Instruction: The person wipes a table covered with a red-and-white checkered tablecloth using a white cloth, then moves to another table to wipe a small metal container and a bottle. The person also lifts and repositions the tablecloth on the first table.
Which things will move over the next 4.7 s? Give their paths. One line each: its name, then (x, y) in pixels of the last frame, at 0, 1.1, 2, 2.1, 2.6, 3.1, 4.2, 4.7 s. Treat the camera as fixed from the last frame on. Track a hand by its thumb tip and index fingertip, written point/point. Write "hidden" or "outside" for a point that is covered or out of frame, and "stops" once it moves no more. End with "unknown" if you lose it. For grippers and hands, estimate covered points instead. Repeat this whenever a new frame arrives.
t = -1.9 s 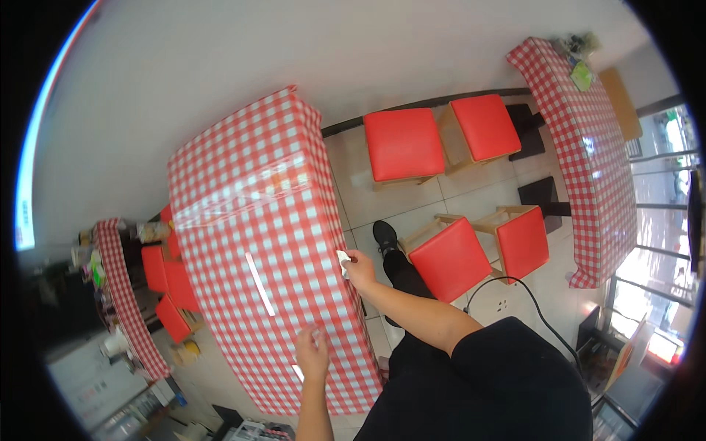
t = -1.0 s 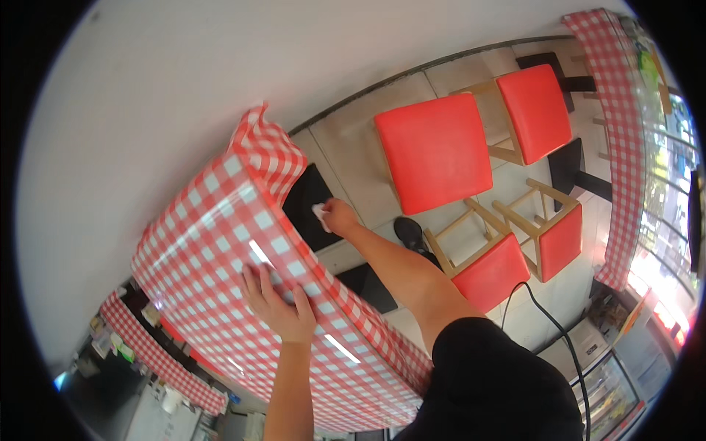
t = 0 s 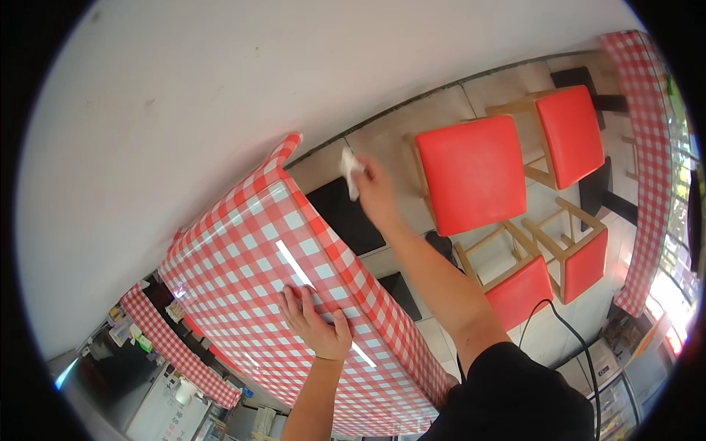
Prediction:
crumpled white tissue: (351, 171) (270, 205) (260, 190) (259, 189) (261, 184) (343, 301) hidden hidden
red-and-white checkered tablecloth: (281, 303) (281, 303) (281, 303) (281, 303) (281, 303) (281, 303) (356, 376) (344, 359)
left hand: (339, 307)/(304, 286) (344, 304)/(311, 283) (347, 302)/(314, 280) (347, 301)/(315, 279) (341, 297)/(311, 277) (419, 369)/(395, 365) (362, 428)/(346, 428) (349, 417)/(342, 416)
right hand: (352, 172)/(351, 163) (291, 207)/(275, 198) (260, 193)/(262, 182) (259, 196)/(264, 184) (265, 189)/(260, 176) (358, 305)/(343, 296) (453, 417)/(459, 401) (455, 406)/(464, 397)

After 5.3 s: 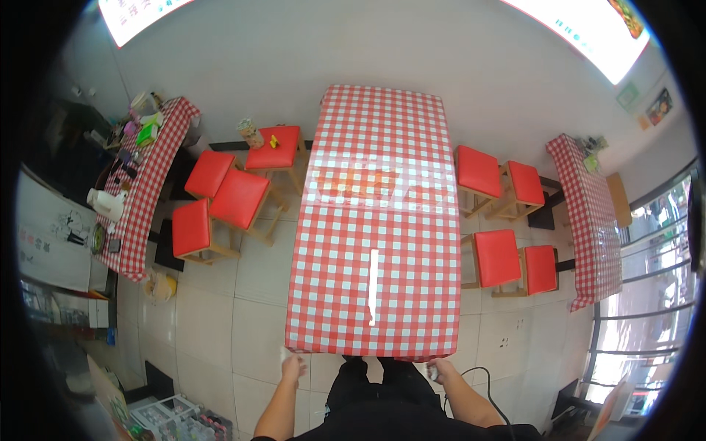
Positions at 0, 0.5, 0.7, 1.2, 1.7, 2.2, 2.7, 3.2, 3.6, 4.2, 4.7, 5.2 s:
crumpled white tissue: (432, 372) (423, 368) (423, 361) (423, 351) hidden hidden hidden hidden (526, 366) (602, 383) (599, 359) (596, 338)
red-and-white checkered tablecloth: (378, 212) (380, 214) (382, 212) (379, 213) (375, 217) (362, 217) (369, 208) (368, 207) (368, 181) stops
left hand: (300, 347)/(299, 350) (300, 335)/(303, 337) (300, 331)/(303, 333) (300, 316)/(301, 317) (288, 325)/(280, 323) (293, 332)/(278, 319) (293, 331)/(277, 319) (324, 336)/(317, 324) (404, 378)/(400, 368) (485, 335)/(477, 329) (556, 309)/(553, 302) (587, 323)/(590, 312)
right hand: (431, 358)/(432, 359) (426, 343)/(422, 353) (426, 339)/(422, 349) (424, 326)/(420, 336) (426, 333)/(430, 338) (442, 338)/(448, 328) (441, 339)/(446, 329) (467, 345)/(464, 343) (528, 367)/(525, 367) (602, 381)/(605, 379) (563, 402)/(560, 402) (596, 340)/(596, 335)

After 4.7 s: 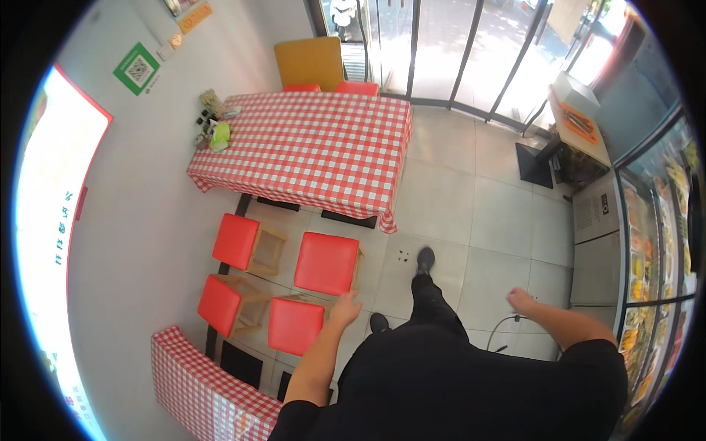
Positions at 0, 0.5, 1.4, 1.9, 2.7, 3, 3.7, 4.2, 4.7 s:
crumpled white tissue: (482, 215) (451, 192) hidden hidden (375, 199) (349, 200) (296, 193) (229, 173) (209, 157)
left hand: (359, 301)/(353, 294) (415, 221)/(404, 206) (392, 225)/(386, 232) (414, 265)/(410, 270) (431, 327)/(433, 331) (394, 325)/(396, 329) (340, 341)/(342, 345) (195, 200)/(196, 201) (198, 143)/(198, 142)
right hand: (509, 296)/(508, 296) (456, 193)/(449, 187) (401, 143)/(399, 134) (403, 227)/(400, 229) (377, 199)/(372, 196) (352, 200)/(349, 199) (293, 193)/(293, 189) (227, 169)/(229, 170) (209, 152)/(211, 154)

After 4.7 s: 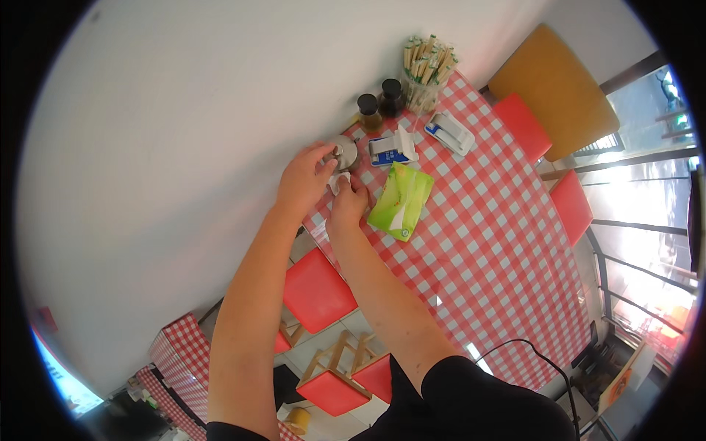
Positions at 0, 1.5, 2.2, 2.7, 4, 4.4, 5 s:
crumpled white tissue: (338, 182) (348, 219) (345, 220) (345, 220) (328, 228) (319, 243) (336, 242)
round metal lid: (341, 151) (344, 156) (312, 153) (320, 152) (298, 196) (283, 209) (264, 227)
left hand: (331, 162)/(330, 147) (331, 162)/(331, 148) (302, 158)/(302, 151) (311, 155)/(310, 150) (301, 212)/(279, 200) (293, 225)/(267, 215) (252, 231)/(268, 215)
right hand: (343, 175)/(344, 174) (348, 218)/(352, 211) (349, 219)/(351, 213) (348, 220)/(351, 213) (321, 228)/(331, 213) (314, 247)/(320, 228) (334, 241)/(336, 226)

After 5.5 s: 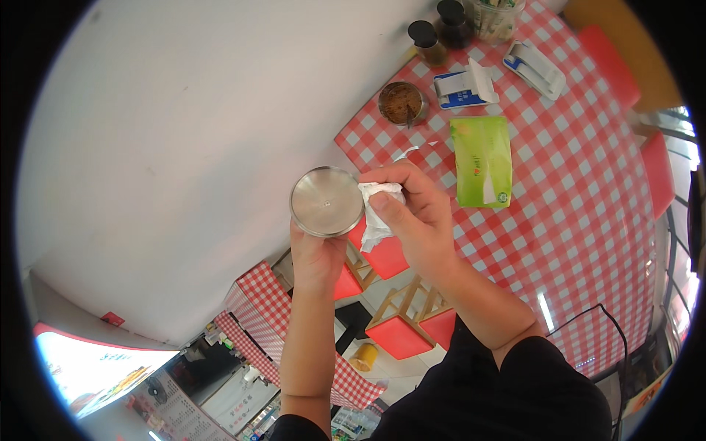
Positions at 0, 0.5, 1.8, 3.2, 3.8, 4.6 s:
crumpled white tissue: (378, 209) (418, 217) (414, 218) (413, 218) (411, 215) (409, 222)
round metal lid: (327, 202) (359, 139) (396, 104) (398, 82) stops
green tissue pack: (481, 161) (481, 161) (481, 161) (481, 161) (481, 161) (380, 152)
left hand: (312, 210)/(319, 182) (353, 148)/(346, 135) (395, 111)/(390, 94) (419, 55)/(417, 27) (442, 41)/(414, 36) (358, 168)/(354, 162)
right hand: (374, 199)/(366, 180) (416, 209)/(416, 201) (415, 221)/(415, 209) (414, 219)/(414, 209) (411, 219)/(413, 209) (411, 222)/(410, 214)

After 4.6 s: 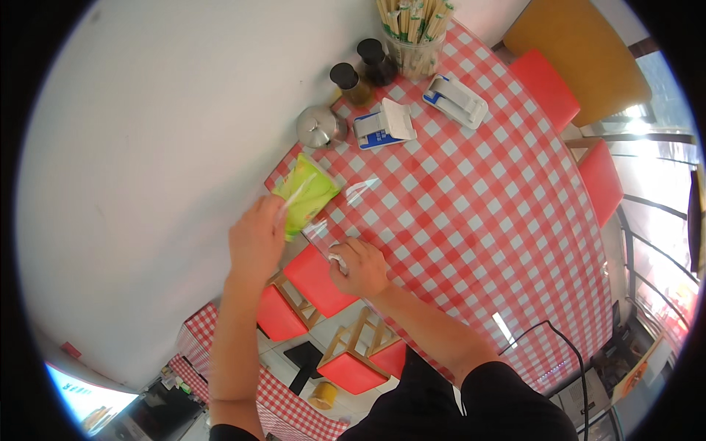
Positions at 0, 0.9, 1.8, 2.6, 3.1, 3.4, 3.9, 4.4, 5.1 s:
crumpled white tissue: (336, 260) (437, 200) outside outside (324, 430) hidden hidden hidden hidden
green tissue pack: (303, 194) (289, 174) stops
left hand: (283, 210)/(279, 205) (304, 358)/(301, 355) (458, 439)/(463, 439) outside outside outside outside (277, 438)/(280, 435) (221, 399)/(218, 393)
right hand: (339, 260)/(337, 252) (444, 199)/(443, 187) outside outside (315, 430)/(321, 425) (303, 432)/(306, 428) (262, 430)/(265, 432) (241, 409)/(244, 406) (219, 389)/(217, 383)

